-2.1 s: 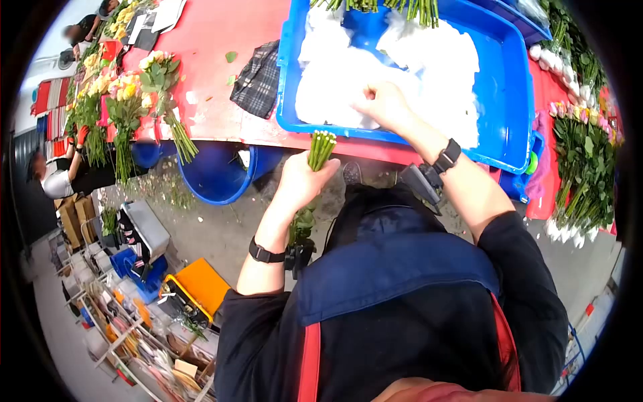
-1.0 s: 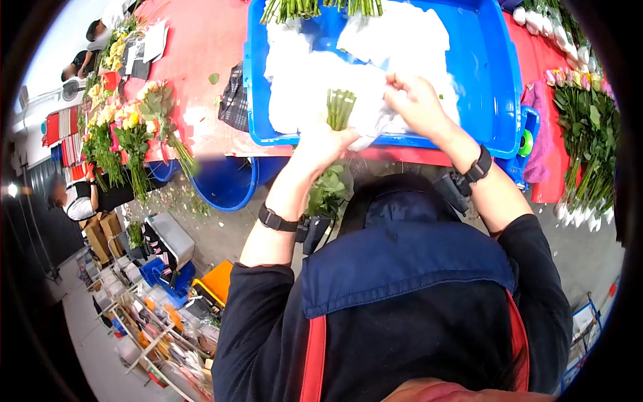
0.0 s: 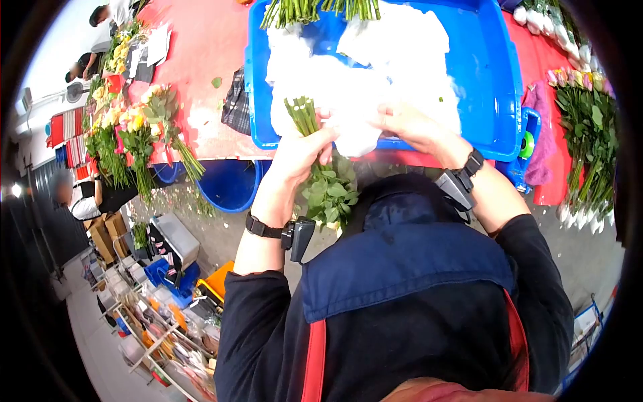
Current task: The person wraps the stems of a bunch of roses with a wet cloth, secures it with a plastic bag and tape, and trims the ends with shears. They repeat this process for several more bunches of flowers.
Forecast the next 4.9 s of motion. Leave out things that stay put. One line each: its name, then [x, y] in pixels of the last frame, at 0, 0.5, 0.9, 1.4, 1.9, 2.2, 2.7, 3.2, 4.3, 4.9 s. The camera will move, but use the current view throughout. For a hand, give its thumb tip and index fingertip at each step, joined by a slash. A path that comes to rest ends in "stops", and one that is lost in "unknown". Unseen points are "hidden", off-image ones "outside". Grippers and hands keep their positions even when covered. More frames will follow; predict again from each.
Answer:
short bunch of pale yellow roses: [327, 176] [334, 176] [353, 176] [353, 184] [354, 182] [328, 181] [288, 172] [278, 183] [261, 215] [231, 214]
white wet cloth: [358, 127] [473, 76] [429, 99] [374, 112] [364, 106] [335, 101] [294, 104] [282, 111] [294, 126] [239, 148]
small clear plastic bag: hidden hidden hidden hidden hidden hidden [375, 113] [392, 99] [310, 119] [242, 152]
left hand: [338, 129]/[333, 115] [379, 131]/[366, 143] [399, 129]/[387, 141] [370, 114]/[383, 126] [359, 123]/[368, 126] [331, 116]/[341, 120] [293, 113]/[299, 115] [280, 122]/[291, 123] [269, 150]/[282, 156] [254, 159]/[250, 152]
right hand: [365, 120]/[367, 113] [473, 85]/[471, 77] [436, 99]/[432, 76] [376, 118]/[368, 92] [355, 116]/[350, 114] [345, 103]/[341, 103] [373, 118]/[382, 110] [398, 84]/[399, 82] [300, 130]/[301, 123] [238, 175]/[234, 173]

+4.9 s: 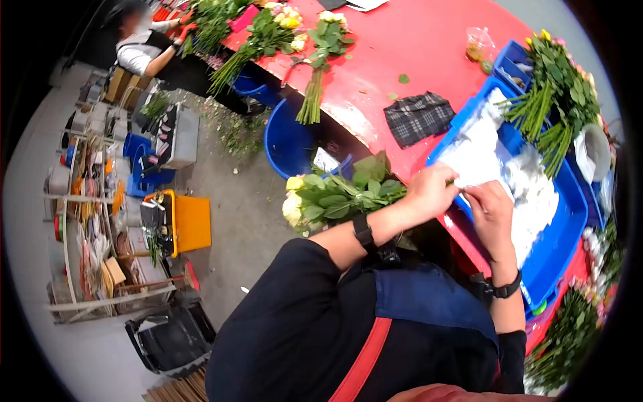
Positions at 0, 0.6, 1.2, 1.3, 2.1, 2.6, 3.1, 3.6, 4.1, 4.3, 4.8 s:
short bunch of pale yellow roses: [372, 196] [404, 210] [450, 268] [457, 288] [488, 350] [493, 354] [474, 341] [466, 353] [471, 298] [571, 243] hidden
white wet cloth: [474, 175] [474, 149] [518, 237] [519, 257] [520, 359] [517, 356] [514, 348] [510, 339] [563, 308] [578, 295] [604, 268]
small clear plastic bag: [472, 179] [463, 160] [508, 240] [511, 259] [517, 358] [516, 356] [512, 348] [507, 340] [563, 308] [579, 295] [605, 267]
left hand: [457, 186]/[454, 177] [442, 162]/[448, 168] [493, 264]/[499, 240] [502, 281]/[499, 265] [502, 363]/[498, 358] [504, 365]/[501, 356] [491, 348]/[493, 343] [490, 357]/[483, 350] [493, 331]/[492, 327] [541, 342]/[549, 339] [511, 282]/[525, 272]
right hand: [471, 194]/[472, 191] [410, 201]/[406, 195] [491, 258]/[489, 254] [488, 276]/[486, 274] [504, 361]/[506, 357] [511, 353]/[519, 350] [517, 356]/[510, 356] [489, 348]/[489, 341] [488, 351]/[496, 340] [529, 334]/[534, 328] unknown

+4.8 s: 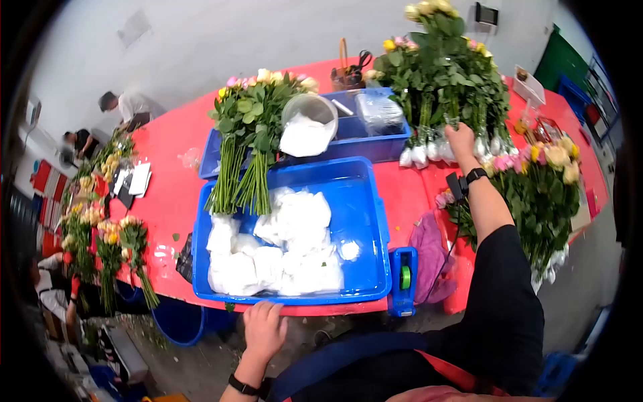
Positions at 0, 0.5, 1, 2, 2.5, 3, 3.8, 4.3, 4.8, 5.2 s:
short bunch of pale yellow roses: [445, 75] [434, 90] hidden hidden hidden hidden hidden hidden hidden hidden
slim bunch of pale roses: [138, 256] [138, 256] [138, 256] [138, 256] [138, 256] [148, 240] [167, 250] stops
large bunch of yellow and pink roses: [109, 261] [109, 261] [109, 261] [109, 261] [109, 261] [110, 262] [116, 261] [111, 260] [101, 291] [103, 304]
left hand: [285, 321]/[281, 307] [254, 360]/[248, 350] [189, 391]/[187, 389] [152, 343]/[151, 342] [114, 314]/[114, 312] [98, 270]/[94, 265] [104, 265]/[105, 265] [104, 275]/[102, 268] [101, 306]/[101, 302] [111, 326]/[108, 319]
right hand: [447, 126]/[452, 128] [434, 128]/[441, 127] [206, 341]/[213, 336] outside [143, 292]/[150, 286] [157, 276]/[159, 269] [110, 263]/[113, 263] [107, 266]/[109, 262] [98, 294]/[96, 289] [96, 314]/[98, 304]

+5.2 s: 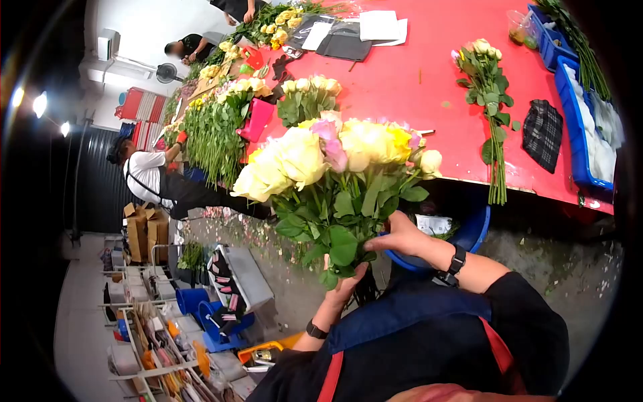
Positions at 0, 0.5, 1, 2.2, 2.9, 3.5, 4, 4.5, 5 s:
large bunch of yellow and pink roses: [342, 216] [332, 243] [256, 276] [276, 223] [283, 229] [280, 229] [282, 235] [319, 276] [333, 284]
red-handled pruning shears: hidden hidden [398, 141] [369, 254] [373, 265] [379, 276] [373, 259] [391, 276] [403, 274]
left hand: [365, 266]/[352, 249] [371, 294]/[360, 269] [283, 287]/[284, 280] [281, 214]/[286, 208] [287, 220]/[292, 218] [282, 222]/[289, 218] [284, 224]/[291, 222] [313, 263]/[322, 266] [329, 282]/[336, 274]
right hand: [364, 245]/[360, 217] [360, 278]/[352, 243] [383, 176]/[394, 141] [345, 256]/[350, 257] [351, 268]/[356, 268] [363, 279]/[366, 279] [356, 265]/[360, 260] [375, 282]/[377, 267] [391, 279]/[391, 266]

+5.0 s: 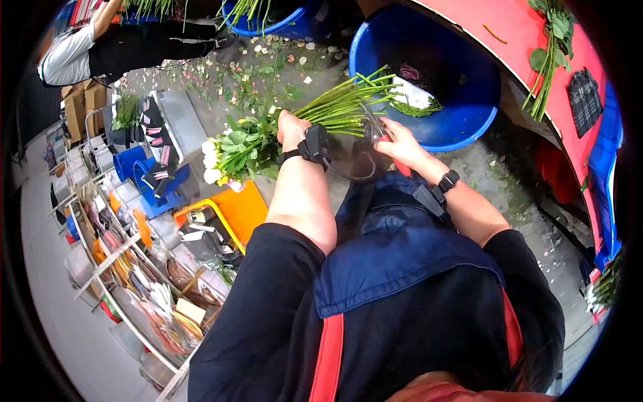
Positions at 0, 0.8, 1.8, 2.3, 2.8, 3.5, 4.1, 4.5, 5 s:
large bunch of yellow and pink roses: [281, 131] [293, 122] [288, 122] [289, 123] [286, 127] [280, 131] [287, 131] [284, 129] [244, 43]
red-handled pruning shears: [385, 139] [395, 118] [381, 123] [383, 127] [385, 133] [385, 132] [385, 125] [380, 113] [554, 73]
left hand: [277, 128]/[288, 117] [299, 103]/[311, 107] [315, 126]/[308, 123] [314, 128]/[307, 128] [292, 107]/[304, 106] [282, 109]/[299, 105] [285, 116]/[299, 109] [286, 109]/[295, 110] [288, 36]/[300, 36]
right hand: [374, 141]/[374, 122] [385, 122]/[388, 120] [369, 131]/[370, 124] [371, 129]/[365, 113] [377, 141]/[374, 115] [376, 139]/[378, 130] [375, 129]/[378, 105] [370, 122]/[367, 111] [544, 76]/[560, 86]

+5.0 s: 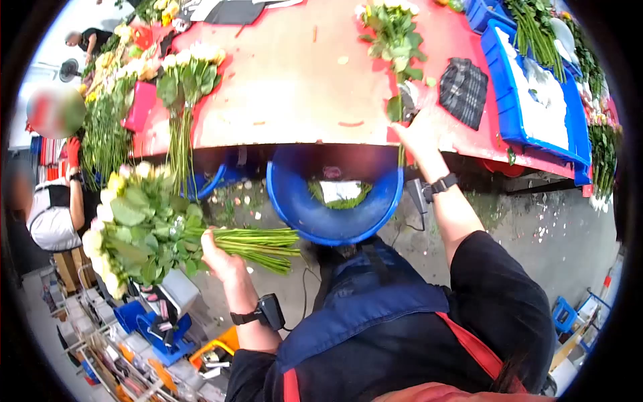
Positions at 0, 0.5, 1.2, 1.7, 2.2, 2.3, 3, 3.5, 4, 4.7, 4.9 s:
slim bunch of pale roses: [399, 65] [448, 63] [454, 77] stops
large bunch of yellow and pink roses: [186, 236] [361, 53] [393, 71] stops
medium bunch of cream roses: [183, 109] [183, 109] [183, 109] [187, 108] [180, 126] [167, 135] [82, 261] [158, 266] [186, 260] stops
red-handled pruning shears: [409, 111] [459, 103] [383, 222] [292, 217] [283, 217] [305, 237] [331, 269] [268, 259] [279, 271] [266, 257] [265, 258]
left hand: [205, 230]/[212, 226] [387, 66]/[393, 71] [207, 98]/[185, 95] [190, 122]/[184, 127] [189, 124]/[185, 124] [187, 131]/[185, 129] [92, 228]/[90, 207] [159, 251]/[165, 245] [186, 244]/[191, 240] [193, 248]/[196, 246] [189, 246]/[194, 245]
right hand: [401, 123]/[420, 115] [449, 110]/[464, 102] [371, 219]/[380, 199] [278, 226]/[292, 206] [271, 234]/[275, 204] [291, 249]/[290, 219] [322, 284]/[317, 264] [254, 263]/[251, 250] [265, 274]/[269, 267] [255, 260]/[256, 254] [256, 262]/[255, 254]

